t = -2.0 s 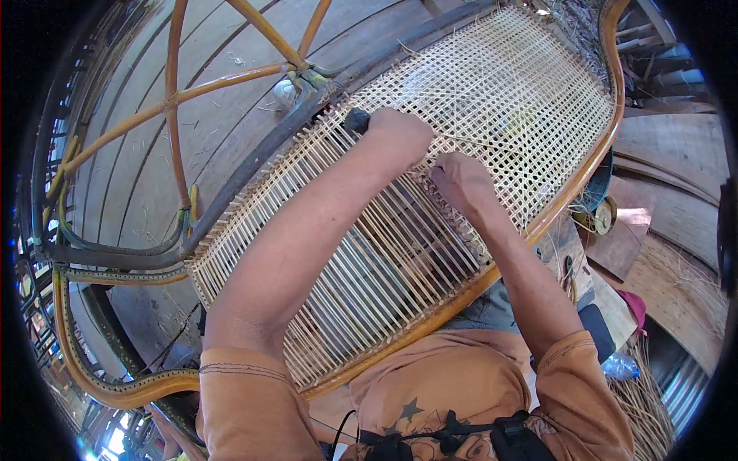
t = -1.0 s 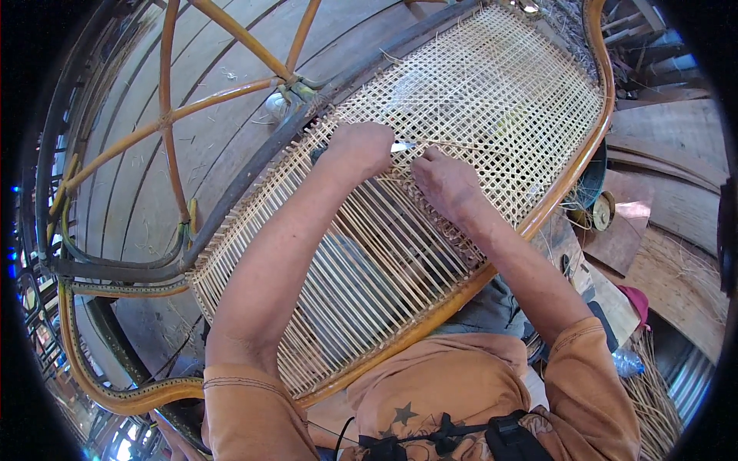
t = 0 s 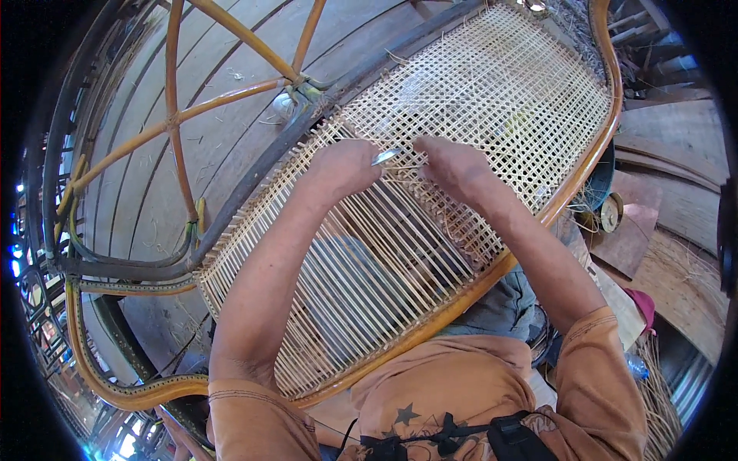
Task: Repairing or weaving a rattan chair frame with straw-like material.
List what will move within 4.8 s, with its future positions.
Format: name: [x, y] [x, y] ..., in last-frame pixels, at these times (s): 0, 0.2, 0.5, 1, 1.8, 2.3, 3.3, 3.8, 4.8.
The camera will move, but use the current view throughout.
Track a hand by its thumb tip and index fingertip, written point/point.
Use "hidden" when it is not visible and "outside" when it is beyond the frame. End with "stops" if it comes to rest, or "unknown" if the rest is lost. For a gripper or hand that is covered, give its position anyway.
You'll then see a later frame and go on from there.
knife with black wrapped handle: [375, 160] [372, 159] [376, 163] [377, 158] [338, 157] [343, 132] [357, 114] [353, 115] [349, 121]
thin rattan weaving strand: [409, 167] [416, 163] [442, 136] [408, 164] [416, 178] [420, 172] [424, 178] stops
left hand: [376, 172]/[366, 169] [378, 169]/[361, 170] [386, 169]/[364, 173] [392, 166]/[370, 170] [361, 147]/[358, 149] [387, 147]/[385, 150] [391, 149]/[389, 146] [390, 154]/[388, 148] [391, 156]/[387, 154]
right hand: [436, 161]/[431, 155] [437, 162]/[436, 156] [448, 132]/[447, 135] [405, 169]/[414, 176] [424, 177]/[434, 186] [418, 178]/[425, 186] stops

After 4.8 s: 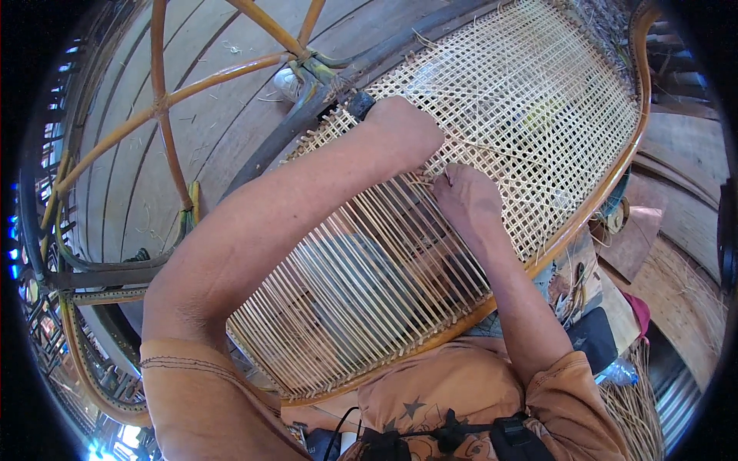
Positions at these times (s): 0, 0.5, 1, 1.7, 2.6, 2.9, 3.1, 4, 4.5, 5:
knife with black wrapped handle: [367, 109] [378, 113] [364, 114] [352, 155] [335, 166] [354, 146] [362, 124] [350, 123] [347, 131] [349, 134]
left hand: [414, 153]/[409, 149] [415, 157]/[409, 152] [409, 149]/[404, 147] [409, 168]/[404, 169] [398, 172]/[392, 171] [406, 170]/[402, 169] [408, 162]/[401, 161] [402, 156]/[398, 157] [405, 159]/[400, 157] [408, 160]/[404, 157]

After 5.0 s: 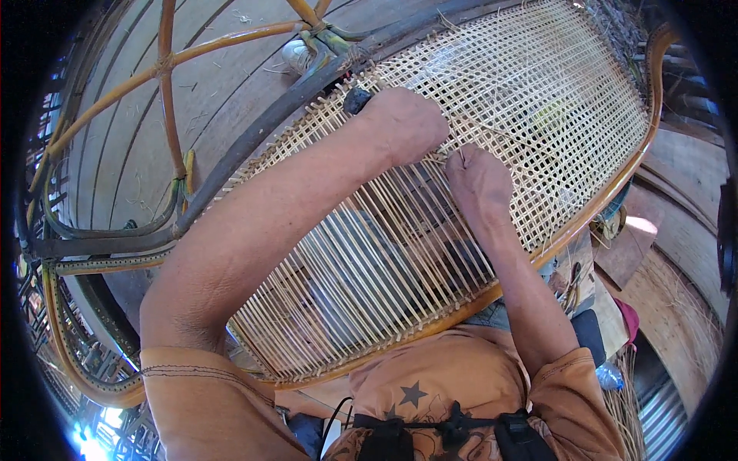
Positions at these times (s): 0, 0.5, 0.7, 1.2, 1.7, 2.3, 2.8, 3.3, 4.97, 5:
knife with black wrapped handle: [363, 105] [358, 117] [333, 123] [412, 142] [407, 144] [400, 154] [372, 160] [369, 157] [355, 178] [356, 178]
thin rattan weaving strand: [460, 154] [456, 150] [453, 148] [448, 150] [442, 146] [438, 154] [434, 156] [435, 156] [430, 146] [432, 146]
left hand: [422, 137]/[417, 134] [418, 136]/[413, 136] [398, 135]/[391, 130] [413, 149]/[408, 140] [411, 151]/[404, 147] [404, 152]/[384, 161] [413, 155]/[392, 158] [410, 156]/[390, 155] [418, 145]/[391, 155] [419, 147]/[392, 156]
right hand: [454, 154]/[460, 168] [449, 154]/[458, 162] [449, 147]/[458, 155] [450, 153]/[458, 155] [457, 149]/[454, 149] [448, 160]/[449, 160] [447, 159]/[448, 163] [449, 160]/[448, 163] [450, 148]/[451, 150] [448, 151]/[453, 154]

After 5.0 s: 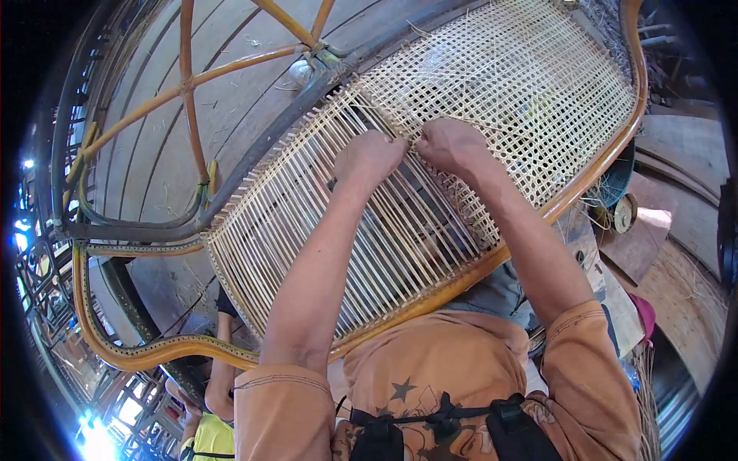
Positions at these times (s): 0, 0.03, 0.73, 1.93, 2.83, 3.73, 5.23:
knife with black wrapped handle: [348, 174] [349, 174] [336, 184] [380, 140] [390, 147] [376, 167] [376, 261]
thin rattan weaving strand: [413, 142] [414, 142] [400, 139] [445, 149] [431, 154] [408, 140] hidden
left hand: [400, 142]/[381, 154] [401, 143]/[382, 154] [373, 145]/[364, 167] [395, 144]/[381, 153] [400, 152]/[389, 155] [385, 161]/[389, 173] [400, 210]/[395, 225]
right hand: [430, 142]/[434, 145] [429, 145]/[435, 148] [424, 139]/[429, 138] [486, 157]/[488, 154] [461, 160]/[459, 159] [422, 141]/[427, 141] [582, 287]/[583, 283]

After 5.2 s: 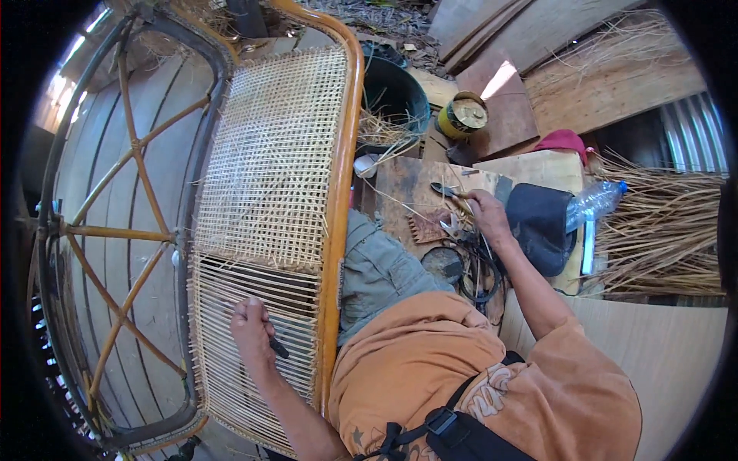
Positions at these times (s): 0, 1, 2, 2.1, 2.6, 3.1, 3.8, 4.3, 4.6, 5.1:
knife with black wrapped handle: [270, 339] [285, 327] [235, 293] [230, 289] [233, 260] [237, 247] [226, 239] [238, 247] [214, 238] [221, 287]
metal pliers with yellowish handles: [454, 197] [463, 197] [277, 152] [243, 163] [258, 219] [258, 223] [254, 224] [253, 230] [224, 225] [255, 217]
thin rattan weaving strand: hidden hidden hidden hidden [243, 251] [249, 251] [242, 249] [236, 247] [233, 247] [229, 259]
left hand: [255, 298]/[260, 309] [292, 315]/[298, 326] [237, 282]/[245, 291] [232, 278]/[239, 284] [233, 259]/[236, 255] [240, 248]/[239, 249] [228, 243]/[226, 248] [240, 250]/[238, 248] [217, 238]/[221, 238] [217, 272]/[228, 275]
right hand: [472, 200]/[473, 197] [464, 181]/[461, 171] [291, 201]/[282, 169] [253, 193]/[243, 172] [271, 199]/[252, 198] [263, 204]/[259, 203] [262, 202]/[259, 202] [257, 209]/[251, 207] [223, 212]/[228, 198] [267, 190]/[251, 192]

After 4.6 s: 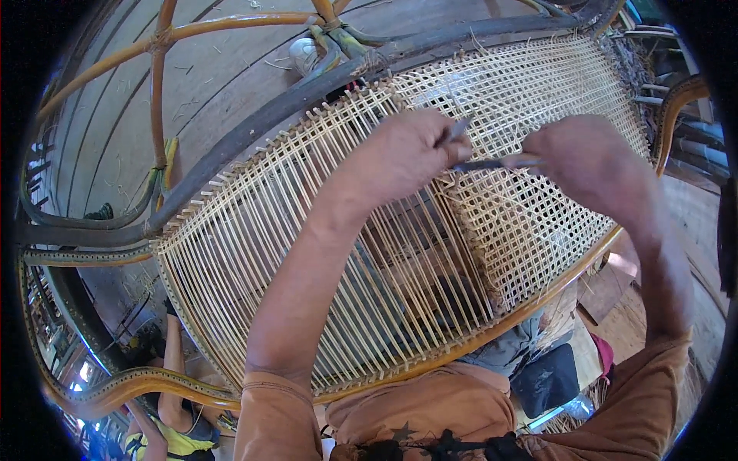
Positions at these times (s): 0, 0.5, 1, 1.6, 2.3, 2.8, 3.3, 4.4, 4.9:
knife with black wrapped handle: [447, 136] [369, 183] [408, 187] [427, 295] [514, 352] [515, 256] [479, 210] stops
metal pliers with yellowish handles: [498, 164] [494, 176] [489, 192] [576, 278] [536, 348] hidden hidden hidden hidden
thin rattan weaving strand: [450, 173] [424, 174] [445, 182] [487, 219] [487, 219] [487, 219] [431, 181] stops
left hand: [458, 148]/[451, 146] [391, 166]/[392, 179] [435, 178]/[418, 185] [464, 279]/[474, 271] [548, 335]/[542, 324] [447, 229]/[446, 204] [423, 211]/[428, 190] [429, 218]/[431, 190] [427, 223]/[431, 188]
right hand: [529, 166]/[540, 157] [538, 181]/[524, 155] [512, 203]/[516, 185] [558, 308]/[561, 288] [512, 366]/[526, 353] [511, 276]/[517, 253] [484, 229]/[488, 213] [478, 228]/[482, 207] [484, 230]/[488, 210]

